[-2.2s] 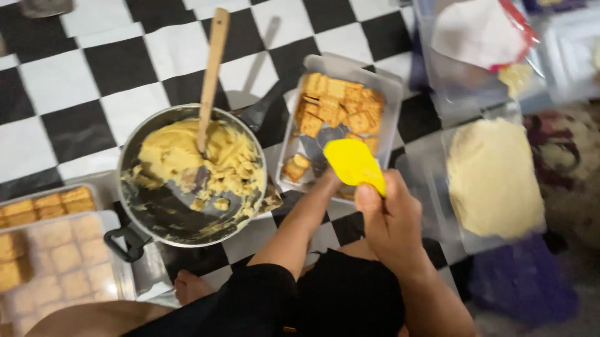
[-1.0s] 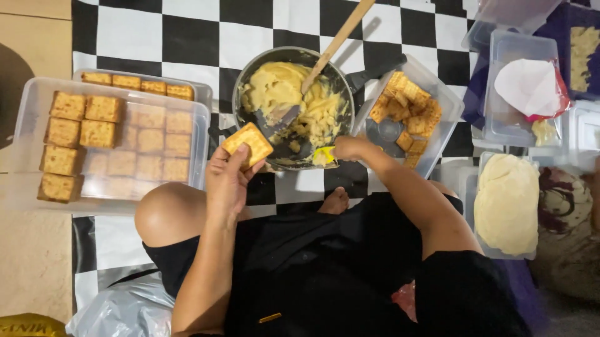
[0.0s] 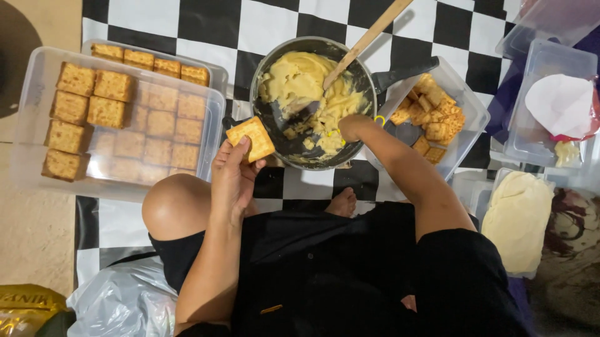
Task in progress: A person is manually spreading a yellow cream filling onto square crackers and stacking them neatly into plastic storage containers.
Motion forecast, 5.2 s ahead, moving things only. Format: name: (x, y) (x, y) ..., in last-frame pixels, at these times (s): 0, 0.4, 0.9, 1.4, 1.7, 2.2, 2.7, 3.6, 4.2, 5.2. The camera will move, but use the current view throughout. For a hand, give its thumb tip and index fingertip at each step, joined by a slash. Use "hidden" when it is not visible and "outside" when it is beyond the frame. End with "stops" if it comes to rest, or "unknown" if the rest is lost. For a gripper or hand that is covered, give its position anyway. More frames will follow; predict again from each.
yellow plastic spatula: (346, 136) (322, 140) (353, 145) (354, 165) (374, 164) (350, 164) (365, 148) (339, 158) (318, 138) (324, 109)
square cracker: (250, 139) (256, 134) (319, 138) (303, 141) (301, 135) (290, 121) (296, 131) (313, 157) (270, 138) (253, 127)
left hand: (243, 138)/(245, 137) (251, 134)/(251, 128) (300, 133)/(310, 127) (285, 137)/(294, 129) (282, 132)/(294, 123) (269, 122)/(277, 114) (279, 131)/(288, 118) (294, 150)/(303, 139) (246, 132)/(257, 123) (209, 122)/(240, 115)
right hand: (345, 133)/(350, 134) (326, 134)/(325, 143) (353, 153)/(350, 147) (358, 169)/(354, 160) (388, 169)/(382, 162) (360, 167)/(358, 159) (368, 162)/(362, 159) (342, 154)/(349, 168) (323, 138)/(329, 137) (328, 115)/(331, 130)

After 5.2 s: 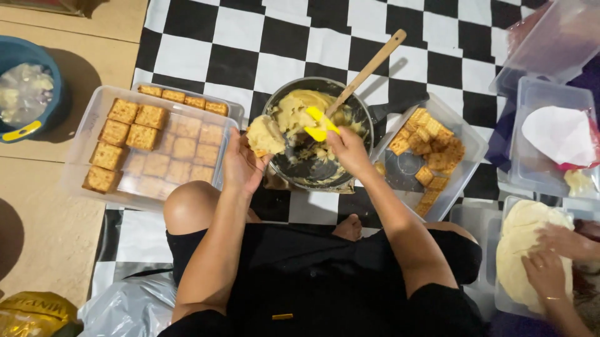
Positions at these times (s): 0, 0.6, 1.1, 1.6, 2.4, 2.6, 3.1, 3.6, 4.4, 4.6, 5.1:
yellow plastic spatula: (326, 126) (316, 150) (321, 161) (316, 172) (321, 173) (324, 174) (334, 171) stops
square cracker: (265, 139) (281, 146) (270, 138) (274, 138) (278, 141) (277, 142) (276, 140) (280, 146) (289, 145) (291, 144) (306, 147)
square cracker: hidden hidden hidden hidden hidden hidden hidden hidden hidden (405, 144) (403, 126)
left hand: (229, 131)/(255, 129) (251, 127)/(276, 129) (241, 128)/(260, 120) (241, 126)/(261, 120) (252, 127)/(265, 126) (253, 127)/(268, 127) (250, 125)/(267, 125) (258, 131)/(272, 132) (271, 135)/(281, 134) (275, 136)/(285, 131) (294, 129)/(305, 132)
right hand: (330, 130)/(333, 145) (319, 156)/(327, 158) (334, 168)/(336, 163) (324, 172)/(318, 168) (327, 172)/(322, 170) (331, 174)/(324, 171) (337, 174)/(336, 175) (331, 162)/(339, 163) (398, 144)/(404, 132) (401, 150)/(400, 145) (410, 126)/(411, 129)

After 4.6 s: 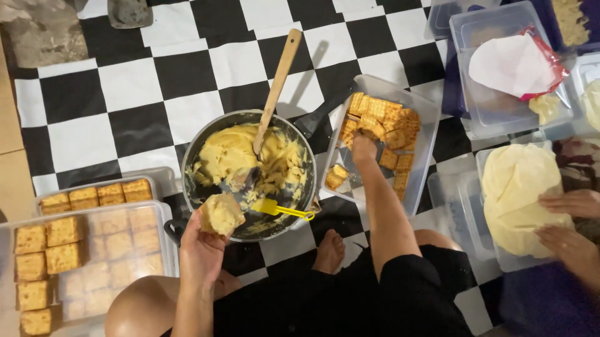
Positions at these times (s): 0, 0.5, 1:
square cracker: (220, 215) (237, 213) (235, 227)
square cracker: (361, 137) (337, 143) (257, 219)
left hand: (196, 217)/(210, 203) (212, 205)/(233, 194) (204, 216)/(232, 204)
right hand: (359, 145)/(357, 139) (344, 142)/(347, 143) (267, 219)/(272, 198)

